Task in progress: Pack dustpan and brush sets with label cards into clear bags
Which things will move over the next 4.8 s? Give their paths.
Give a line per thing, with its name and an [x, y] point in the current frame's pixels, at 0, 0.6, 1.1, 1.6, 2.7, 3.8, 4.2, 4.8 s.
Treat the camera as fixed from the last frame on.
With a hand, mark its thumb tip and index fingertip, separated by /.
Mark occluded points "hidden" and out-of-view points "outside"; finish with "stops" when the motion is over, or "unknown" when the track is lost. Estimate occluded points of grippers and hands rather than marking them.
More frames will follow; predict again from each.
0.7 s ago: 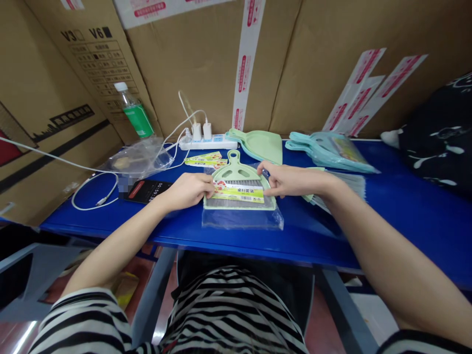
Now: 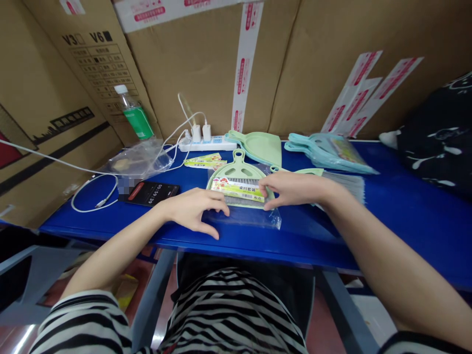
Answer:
left hand: [221, 233]/[226, 218] [220, 209]/[219, 215] [219, 195]/[217, 205] [218, 200]/[216, 206] [221, 204]/[214, 211] [208, 191]/[212, 193] [215, 185]/[217, 196] [221, 213]/[229, 216]
right hand: [265, 207]/[267, 201] [253, 203]/[264, 206] [240, 201]/[259, 205] [255, 202]/[257, 210] [254, 208]/[256, 212] [261, 199]/[253, 200] [249, 192]/[254, 199] [253, 208]/[256, 208]

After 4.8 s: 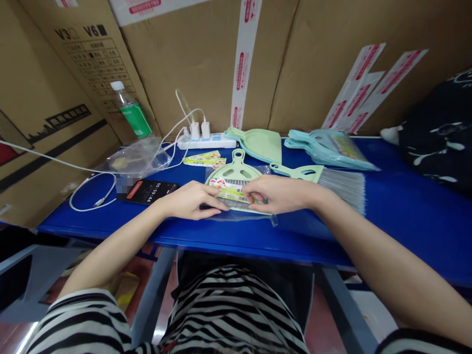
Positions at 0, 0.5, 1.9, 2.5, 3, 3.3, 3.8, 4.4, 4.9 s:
left hand: [220, 211]/[228, 214] [231, 212]/[228, 200] [209, 190]/[209, 187] [207, 190]/[217, 196] [206, 192]/[229, 196] [208, 192]/[230, 196] [206, 192]/[227, 194] [193, 185]/[204, 195] [203, 192]/[202, 196]
right hand: [252, 206]/[256, 206] [254, 202]/[257, 205] [256, 200]/[252, 194] [262, 198]/[270, 202] [254, 196]/[248, 197] [238, 196]/[234, 192] [245, 196]/[249, 191] [263, 197]/[265, 194] [268, 199]/[258, 196]

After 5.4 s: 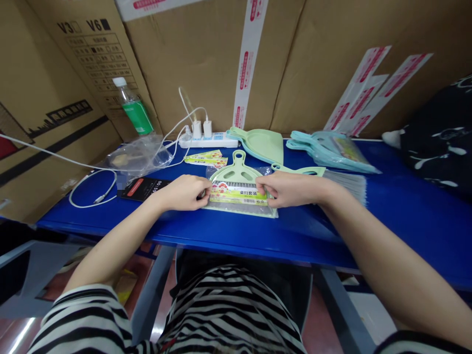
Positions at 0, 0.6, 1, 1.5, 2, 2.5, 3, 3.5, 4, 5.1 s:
left hand: [205, 197]/[202, 201] [215, 194]/[215, 196] [214, 200]/[230, 200] [209, 199]/[226, 204] [202, 195]/[212, 203] [200, 193]/[201, 202] [202, 193]/[201, 201] [201, 193]/[201, 201] [217, 203]/[219, 204] unknown
right hand: [272, 201]/[264, 199] [250, 193]/[251, 195] [234, 198]/[241, 199] [252, 199]/[252, 197] [265, 201]/[262, 199] [275, 201]/[264, 201] [273, 201]/[264, 201] [272, 200]/[263, 203] [240, 198]/[243, 199] [253, 199]/[255, 197]

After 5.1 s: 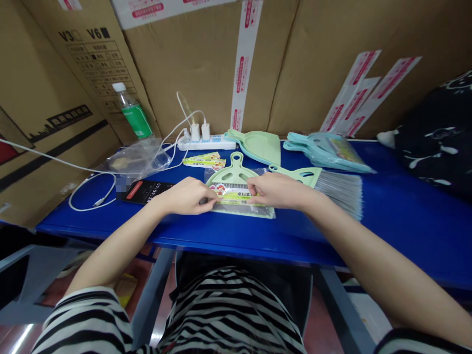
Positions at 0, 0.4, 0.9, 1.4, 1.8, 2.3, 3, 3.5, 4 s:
right hand: [251, 200]/[253, 198] [268, 200]/[263, 201] [269, 201]/[261, 203] [266, 201]/[258, 202] [255, 198]/[259, 201] [246, 196]/[259, 200] [256, 198]/[256, 200] stops

